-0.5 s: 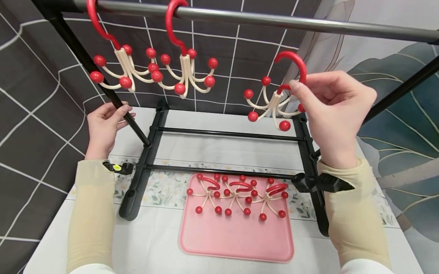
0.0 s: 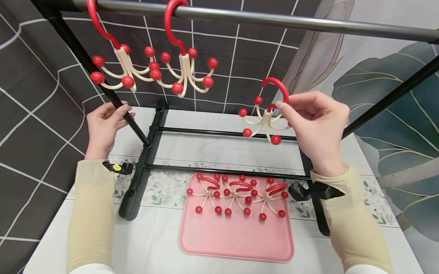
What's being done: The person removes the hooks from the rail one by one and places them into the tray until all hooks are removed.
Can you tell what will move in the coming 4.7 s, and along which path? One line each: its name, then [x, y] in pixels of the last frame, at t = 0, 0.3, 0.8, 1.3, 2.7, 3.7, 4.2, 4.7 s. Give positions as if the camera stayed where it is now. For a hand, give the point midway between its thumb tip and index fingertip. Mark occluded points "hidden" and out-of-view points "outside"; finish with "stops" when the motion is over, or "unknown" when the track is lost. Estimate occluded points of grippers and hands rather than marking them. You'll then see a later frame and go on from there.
red and cream multi-prong hook: [267, 117] [261, 126] [251, 142] [243, 160] [205, 226] stops
right hand: [288, 99] [281, 111] [267, 130] [261, 150] [216, 224] [212, 227] [213, 225] [215, 213]

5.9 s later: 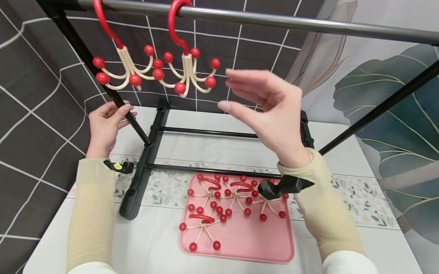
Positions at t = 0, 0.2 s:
right hand: [229, 90] [218, 64]

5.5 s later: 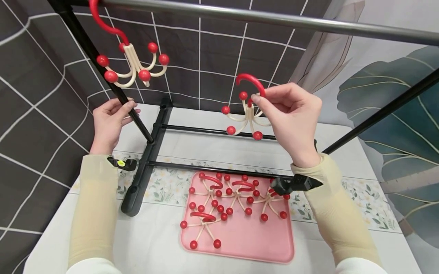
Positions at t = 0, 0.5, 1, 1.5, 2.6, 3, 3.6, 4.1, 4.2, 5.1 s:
red and cream multi-prong hook: [249, 111] [253, 136] [254, 153] [255, 170] [245, 217] [248, 220] [244, 221] [243, 224] stops
right hand: [263, 94] [267, 121] [269, 141] [272, 160] [264, 214] [264, 219] [257, 220] [255, 223] [256, 223] [269, 197]

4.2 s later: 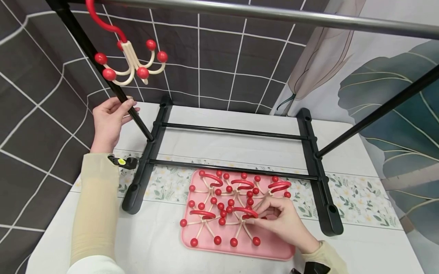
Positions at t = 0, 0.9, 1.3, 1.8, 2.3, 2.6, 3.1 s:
right hand: [256, 221] [269, 195] [280, 151] [261, 102] [218, 104] [197, 98] [143, 47]

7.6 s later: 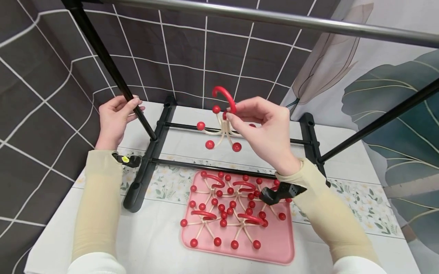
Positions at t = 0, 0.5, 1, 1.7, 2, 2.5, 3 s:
red and cream multi-prong hook: [225, 126] [243, 143] [259, 158] [282, 179] [293, 205] [284, 222] [277, 227]
right hand: [233, 112] [258, 132] [278, 149] [308, 174] [319, 200] [306, 220] [298, 224]

